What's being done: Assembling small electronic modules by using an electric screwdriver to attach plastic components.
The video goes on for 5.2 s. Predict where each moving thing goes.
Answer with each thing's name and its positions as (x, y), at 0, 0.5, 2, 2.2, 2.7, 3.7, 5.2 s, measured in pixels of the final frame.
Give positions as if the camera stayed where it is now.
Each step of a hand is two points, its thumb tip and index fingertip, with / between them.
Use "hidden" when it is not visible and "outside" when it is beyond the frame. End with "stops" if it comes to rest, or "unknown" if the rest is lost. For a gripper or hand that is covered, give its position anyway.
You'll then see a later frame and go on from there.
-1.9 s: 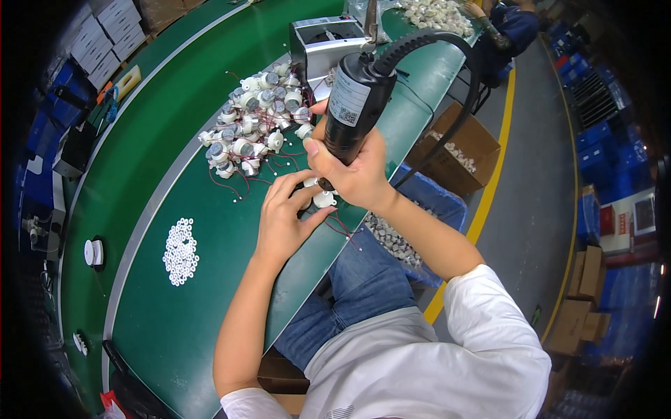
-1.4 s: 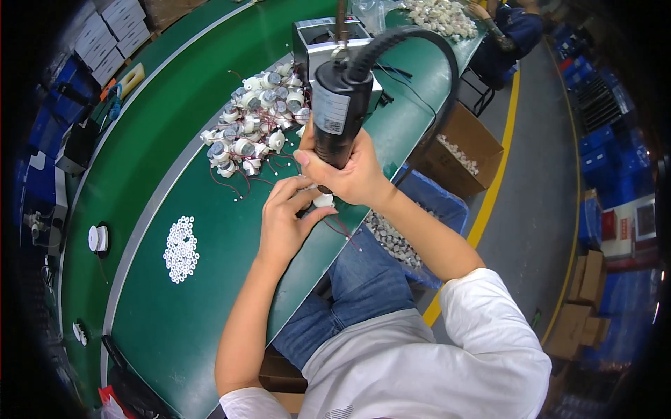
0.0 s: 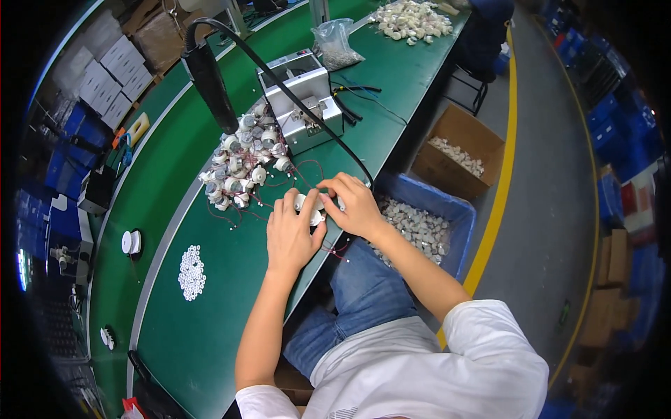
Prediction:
handful of white wired modules: (308, 211) (289, 230) (277, 250) (266, 246) (250, 242) (418, 236) hidden
handful of white wired modules: (335, 200) (316, 193) (306, 217) (301, 220) (408, 237) (429, 237) hidden
left hand: (319, 221)/(311, 192) (293, 239)/(287, 226) (287, 246)/(282, 234) (276, 241)/(270, 229) (256, 234)/(254, 224) (415, 256)/(422, 226) (285, 141)/(278, 150)
right hand: (322, 199)/(323, 188) (311, 204)/(311, 183) (304, 222)/(308, 208) (293, 237)/(300, 212) (424, 221)/(404, 236) (421, 253)/(432, 228) (303, 194)/(309, 166)

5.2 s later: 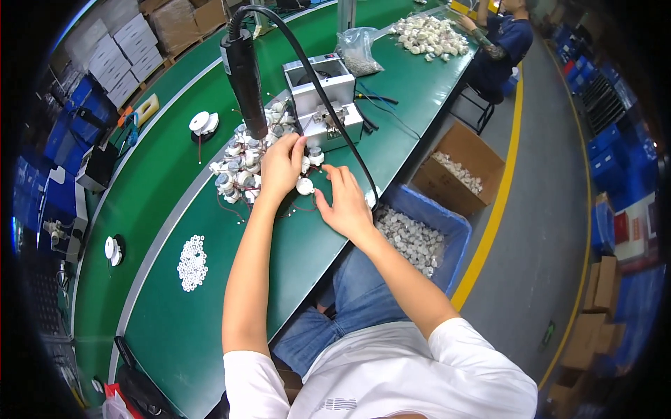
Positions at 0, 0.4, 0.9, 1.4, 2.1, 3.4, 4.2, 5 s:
white round wired module: (315, 156) (323, 125) (299, 163) (275, 205) (267, 226) (274, 254) stops
white round wired module: (304, 185) (304, 185) (304, 185) (304, 185) (309, 197) (293, 248) stops
white round wired module: hidden hidden hidden (303, 163) (303, 163) (303, 163) (340, 226) (317, 220)
white round wired module: hidden hidden hidden hidden hidden (223, 218) (240, 243) (228, 240)
left hand: (307, 139)/(298, 147) (306, 100)/(312, 114) (305, 108)/(305, 126) (269, 201)/(272, 214) (274, 231)/(267, 213) (237, 222)/(220, 187) (235, 231)/(236, 221) (233, 227)/(230, 219)
right hand: (318, 192)/(327, 166) (318, 194)/(326, 168) (318, 196)/(325, 171) (310, 195)/(319, 170) (308, 206)/(317, 188) (304, 166)/(309, 143) (330, 238)/(329, 216) (302, 219)/(295, 199)

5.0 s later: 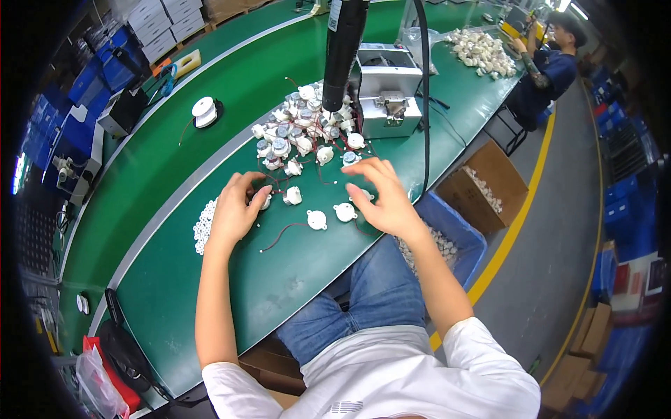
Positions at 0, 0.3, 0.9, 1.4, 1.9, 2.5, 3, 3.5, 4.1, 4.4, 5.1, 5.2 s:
white round wired module: (365, 196) (365, 196) hidden hidden (359, 204) (361, 209) stops
white round wired module: (262, 200) (278, 209) (314, 226) stops
white round wired module: (292, 195) (292, 197) (319, 202) (329, 192) (338, 200) stops
white round wired module: (292, 168) (292, 168) (292, 168) (300, 182) (320, 207) stops
white round wired module: (350, 159) (350, 159) (350, 159) (350, 159) (350, 159) (350, 159) (346, 168) (362, 158) (357, 181) (356, 193) stops
white round wired module: hidden hidden hidden hidden hidden (306, 161) (312, 164) (288, 130) (313, 190) stops
white round wired module: (324, 155) (324, 155) (324, 155) (324, 155) (324, 155) (324, 155) (324, 155) (324, 155) (324, 155) (325, 155) (353, 178) (352, 177)
left hand: (267, 188)/(264, 180) (284, 197)/(280, 186) (268, 194)/(272, 171) (286, 197)/(294, 174) (292, 219)/(314, 201) (299, 177)/(297, 163) (315, 177)/(308, 163) (297, 139)/(282, 115) (313, 202)/(317, 185) (321, 163)/(323, 143) (354, 176)/(351, 162) (349, 172)/(349, 166)
right hand: (349, 191)/(347, 169) (284, 206)/(289, 191) (310, 214)/(315, 196) (316, 201)/(326, 189) (357, 192)/(362, 193) (345, 172)/(350, 149) (341, 178)/(348, 161) (349, 159)/(364, 140) (355, 196)/(352, 171) (367, 198)/(349, 163) (370, 167)/(367, 148) (362, 160)/(359, 142)

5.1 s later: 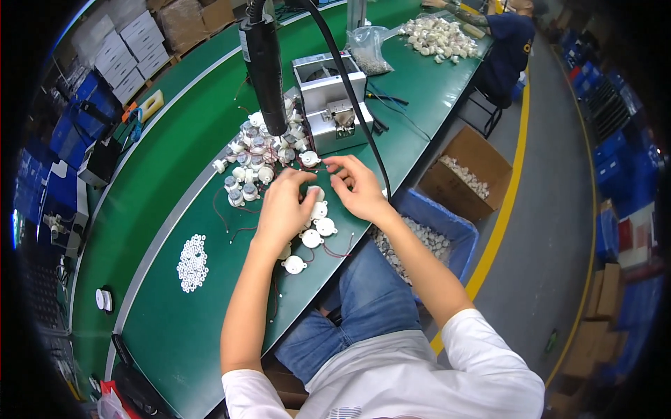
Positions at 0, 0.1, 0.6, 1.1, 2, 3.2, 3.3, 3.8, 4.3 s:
black electric screwdriver: (264, 75) (264, 75) (264, 75) (264, 75) (302, 47) (345, 117) (348, 120) (360, 119) (369, 43)
white round wired module: (309, 159) (309, 159) (323, 170) (349, 190) (341, 196) stops
left hand: (316, 191)/(312, 178) (311, 188)/(311, 182) (322, 193)/(312, 176) (322, 197)/(315, 179) (349, 203)/(338, 190) stops
right hand: (332, 179)/(326, 160) (323, 173)/(316, 156) (319, 180)/(326, 162) (343, 201)/(355, 182) (276, 89)/(295, 56) (316, 144)/(325, 107) (317, 148)/(324, 116) (329, 142)/(340, 111) (353, 15)/(369, 13)

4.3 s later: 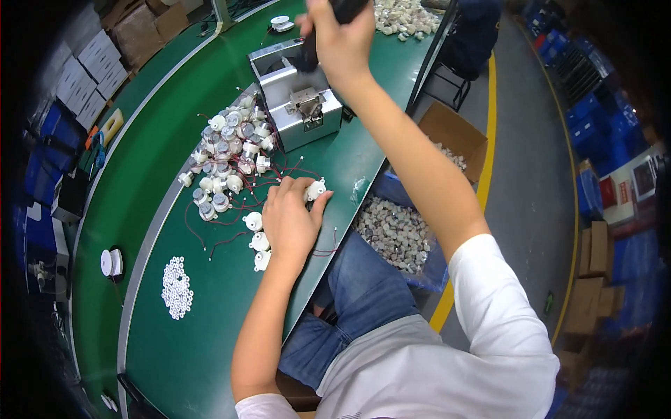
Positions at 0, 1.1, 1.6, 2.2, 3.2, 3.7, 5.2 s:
black electric screwdriver: (330, 23) (341, 28) (316, 33) (324, 97) (321, 98) (320, 34) (303, 101)
white round wired module: (316, 190) (314, 183) (315, 183) (314, 183) (317, 177) (339, 168) (339, 168)
left hand: (327, 196)/(309, 186) (318, 192)/(305, 176) (320, 194)/(307, 178) (318, 193)/(306, 177) (317, 192)/(302, 173) (316, 199)/(305, 184) (319, 199)/(305, 189)
right hand: outside (301, 33)/(317, 17) (283, 52)/(300, 37) (288, 125)/(295, 93) (289, 118)/(299, 90) (284, 52)/(304, 42) (267, 134)/(273, 100)

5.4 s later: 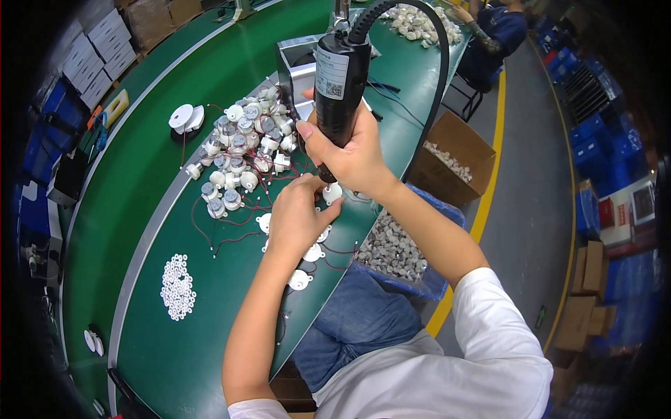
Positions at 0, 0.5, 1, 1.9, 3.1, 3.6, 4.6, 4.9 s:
black electric screwdriver: (339, 97) (347, 98) (364, 91) hidden (339, 109) (383, 38) (354, 114) (353, 119)
left hand: (336, 203)/(322, 188) (342, 202)/(325, 191) (334, 187)/(329, 180) (336, 191)/(325, 182) (340, 202)/(325, 189) (339, 206)/(312, 178) (333, 210)/(321, 193) (333, 208)/(320, 193)
right hand: (299, 129)/(308, 93) (305, 124)/(315, 92) (318, 115)/(329, 83) unknown

